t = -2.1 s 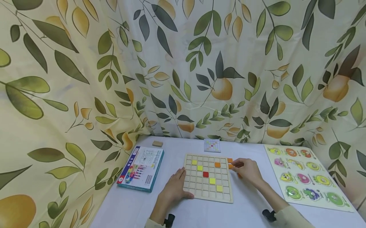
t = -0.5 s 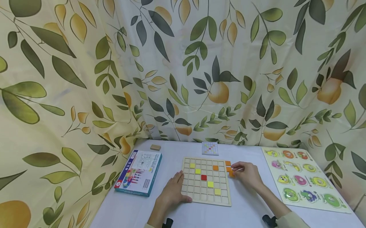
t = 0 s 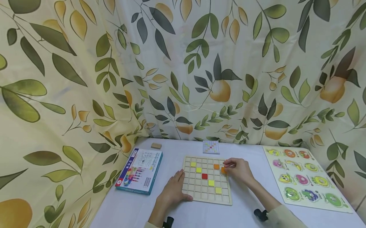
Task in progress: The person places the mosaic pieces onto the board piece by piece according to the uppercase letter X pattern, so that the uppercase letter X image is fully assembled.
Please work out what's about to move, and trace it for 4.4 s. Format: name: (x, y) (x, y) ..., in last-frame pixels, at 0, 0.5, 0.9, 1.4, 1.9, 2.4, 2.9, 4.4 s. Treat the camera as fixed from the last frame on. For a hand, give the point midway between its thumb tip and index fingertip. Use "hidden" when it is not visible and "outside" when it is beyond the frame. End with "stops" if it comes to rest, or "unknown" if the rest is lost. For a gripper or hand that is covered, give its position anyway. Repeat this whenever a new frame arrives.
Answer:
orange square mosaic tile: (224, 171) (216, 169) (212, 170) stops
orange square mosaic tile: hidden hidden hidden hidden hidden hidden (230, 168) (201, 177)
right hand: (231, 166) (223, 165) (219, 166) (216, 169) (223, 166) (233, 165) (236, 167) (208, 173)

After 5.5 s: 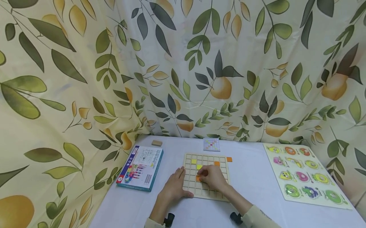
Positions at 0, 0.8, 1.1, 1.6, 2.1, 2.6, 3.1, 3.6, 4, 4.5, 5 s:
orange square mosaic tile: (229, 159) hidden hidden (230, 159) (231, 160) (229, 158) (214, 160) (201, 170) (195, 178) (192, 183) (192, 185)
right hand: (205, 176) (222, 161) (231, 158) (237, 158) (238, 157) (236, 155) (222, 158) (208, 167) (203, 174) (198, 180) (198, 181)

